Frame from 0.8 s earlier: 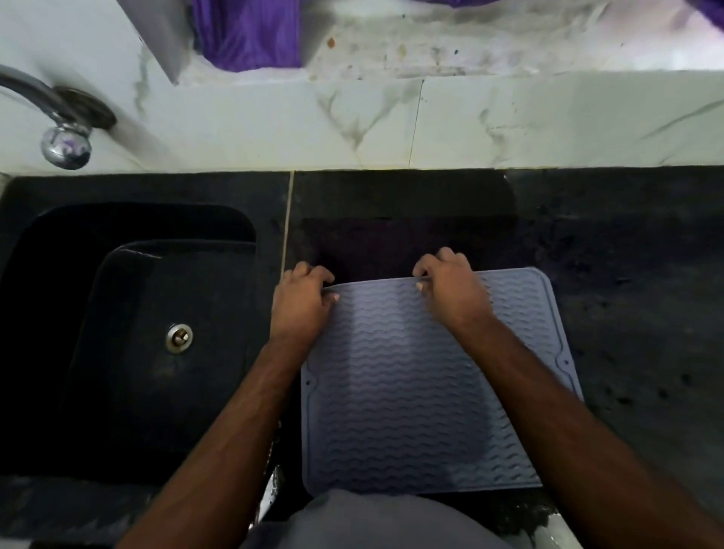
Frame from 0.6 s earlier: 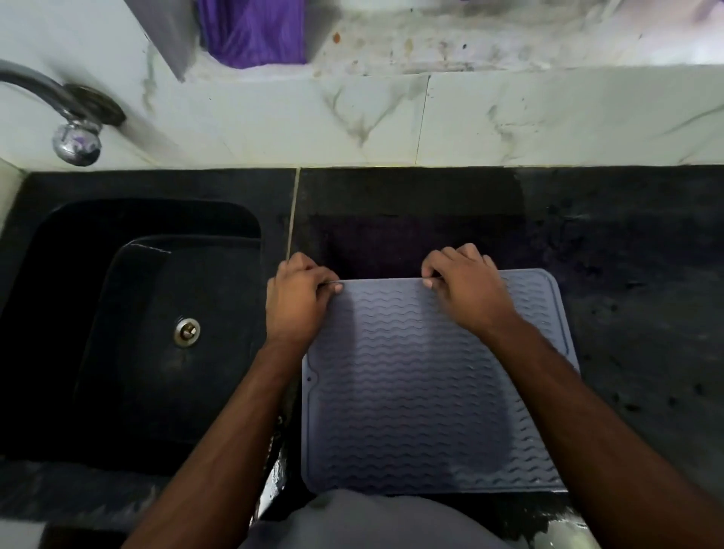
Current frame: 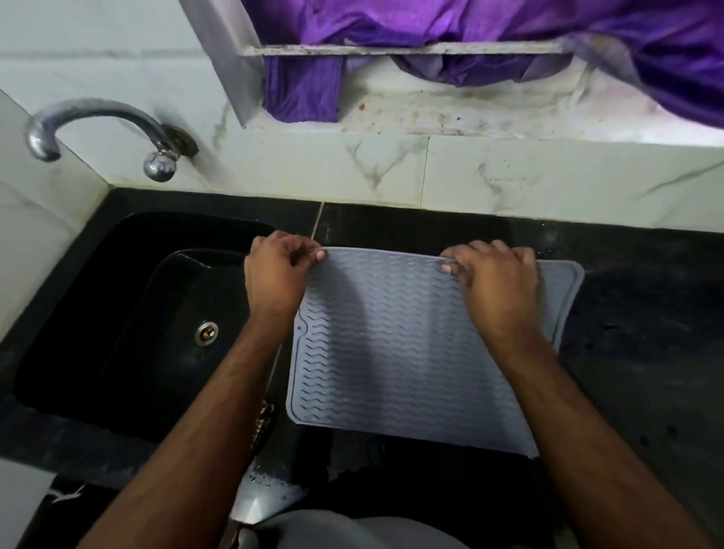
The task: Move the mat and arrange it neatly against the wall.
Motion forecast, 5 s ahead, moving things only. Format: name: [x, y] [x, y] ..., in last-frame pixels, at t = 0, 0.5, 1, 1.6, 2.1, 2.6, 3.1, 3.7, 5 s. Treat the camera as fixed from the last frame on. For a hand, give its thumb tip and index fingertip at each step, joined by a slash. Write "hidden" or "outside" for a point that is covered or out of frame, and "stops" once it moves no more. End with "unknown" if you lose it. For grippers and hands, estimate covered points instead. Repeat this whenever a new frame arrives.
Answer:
gray silicone drying mat: [425, 349] [407, 312] [407, 281] [409, 276] [408, 276] [409, 274] [408, 272] [405, 269] [396, 279]
left hand: [321, 252]/[318, 246] [332, 229]/[335, 227] [336, 203]/[335, 206] [342, 212]/[336, 202] [347, 235]/[339, 215] [337, 237]/[331, 219] [313, 265]/[308, 254] [308, 264]/[309, 260] [293, 316]/[289, 308]
right hand: [452, 259]/[444, 256] [436, 243]/[433, 244] [431, 222]/[428, 214] [403, 229]/[415, 218] [406, 230]/[418, 215] [413, 233]/[425, 216] [338, 253]/[350, 232] [329, 262]/[339, 241] [304, 338]/[321, 304]

